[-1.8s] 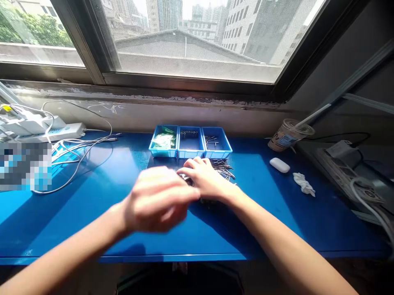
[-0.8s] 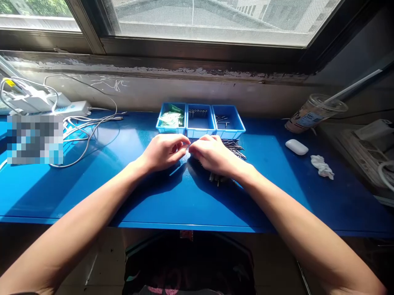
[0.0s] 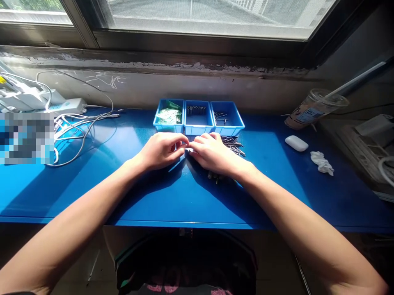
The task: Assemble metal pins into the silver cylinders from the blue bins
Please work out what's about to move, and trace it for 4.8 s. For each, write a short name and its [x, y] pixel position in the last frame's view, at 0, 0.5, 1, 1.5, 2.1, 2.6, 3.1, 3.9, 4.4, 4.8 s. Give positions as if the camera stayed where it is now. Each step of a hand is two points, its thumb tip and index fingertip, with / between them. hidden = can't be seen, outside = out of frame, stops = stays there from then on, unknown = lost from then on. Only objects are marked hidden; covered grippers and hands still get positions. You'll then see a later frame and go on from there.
silver metal cylinder: [188, 148] [184, 141] [186, 141] [185, 143] [202, 108] [195, 110] [195, 109] [193, 108] hidden hidden
right hand: [191, 152]/[188, 151] [192, 141]/[184, 141] [187, 141]/[188, 138] [185, 142]/[190, 138] [205, 110]/[201, 108] [200, 115]/[195, 115] [202, 110]/[197, 113] [199, 111]/[195, 112] [197, 99]/[196, 104] [211, 145]/[207, 142]

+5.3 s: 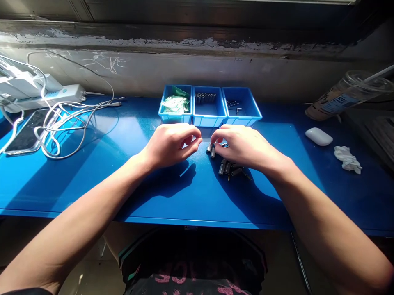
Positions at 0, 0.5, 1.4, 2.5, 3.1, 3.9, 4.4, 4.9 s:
silver metal cylinder: [209, 148] [204, 148] [199, 141] [199, 141] [200, 142] [201, 143] [203, 140] [204, 142]
left hand: [200, 140]/[198, 141] [199, 142]/[198, 140] [196, 140]/[197, 140] [209, 140]/[199, 145] [206, 142]/[196, 151] [207, 141]/[194, 154] [210, 139]/[204, 146] [215, 144]/[202, 151]
right hand: [216, 144]/[212, 145] [205, 143]/[207, 145] [199, 153]/[200, 144] [201, 143]/[199, 137] [202, 146]/[198, 140] [202, 146]/[202, 140] [202, 144]/[202, 136] [204, 146]/[206, 141]

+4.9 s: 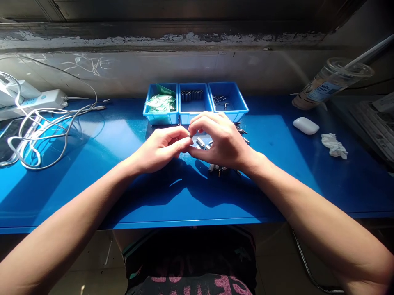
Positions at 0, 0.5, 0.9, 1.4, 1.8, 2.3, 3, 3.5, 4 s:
silver metal cylinder: [189, 139] [191, 143] [190, 141] [190, 142] [190, 141] [187, 128] stops
left hand: [199, 141]/[188, 149] [196, 145]/[190, 152] [196, 145]/[190, 152] [200, 144]/[191, 152] [196, 142]/[190, 149] [194, 135]/[188, 140] [190, 135]/[185, 137] stops
right hand: [191, 144]/[191, 138] [192, 147]/[192, 142] [191, 148]/[192, 143] [190, 149]/[191, 144] [190, 145]/[192, 141] [188, 138]/[191, 130] [197, 140]/[198, 142] [194, 143]/[198, 142] [193, 144]/[196, 144]

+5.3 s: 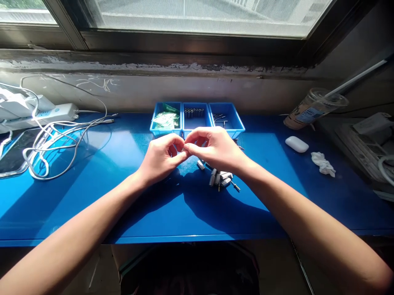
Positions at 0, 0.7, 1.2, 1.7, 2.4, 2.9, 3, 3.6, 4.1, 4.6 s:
silver metal cylinder: [184, 148] [197, 116] [199, 115] [196, 111] hidden hidden hidden hidden hidden hidden
right hand: [186, 148]/[184, 148] [197, 118]/[198, 116] [202, 116]/[199, 117] [200, 113]/[197, 114] [198, 110]/[195, 108] [216, 151]/[211, 150] [219, 156]/[213, 152] [221, 151]/[214, 152] [228, 152]/[218, 153] [226, 155]/[215, 152]

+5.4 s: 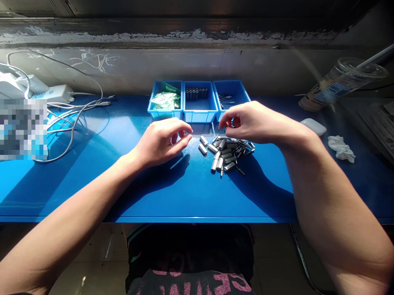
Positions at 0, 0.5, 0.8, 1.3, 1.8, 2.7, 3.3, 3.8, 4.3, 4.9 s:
silver metal cylinder: [222, 129] [196, 134] [193, 133] [194, 127] [244, 115] hidden hidden hidden hidden hidden
thin metal pin: hidden hidden hidden hidden [192, 130] [193, 140] stops
left hand: [191, 137]/[191, 135] [195, 140]/[194, 136] [194, 138]/[193, 137] [193, 134]/[191, 135] [194, 138]/[190, 139] [195, 143]/[187, 145] [195, 144]/[187, 144] [192, 140]/[189, 140] [188, 139]/[188, 139] [186, 141]/[185, 141]
right hand: [226, 132]/[221, 132] [198, 132]/[195, 131] [195, 132]/[193, 132] [194, 126]/[190, 123] [240, 100]/[239, 109] [208, 133]/[215, 134] [192, 140]/[200, 146] [199, 137]/[200, 138] stops

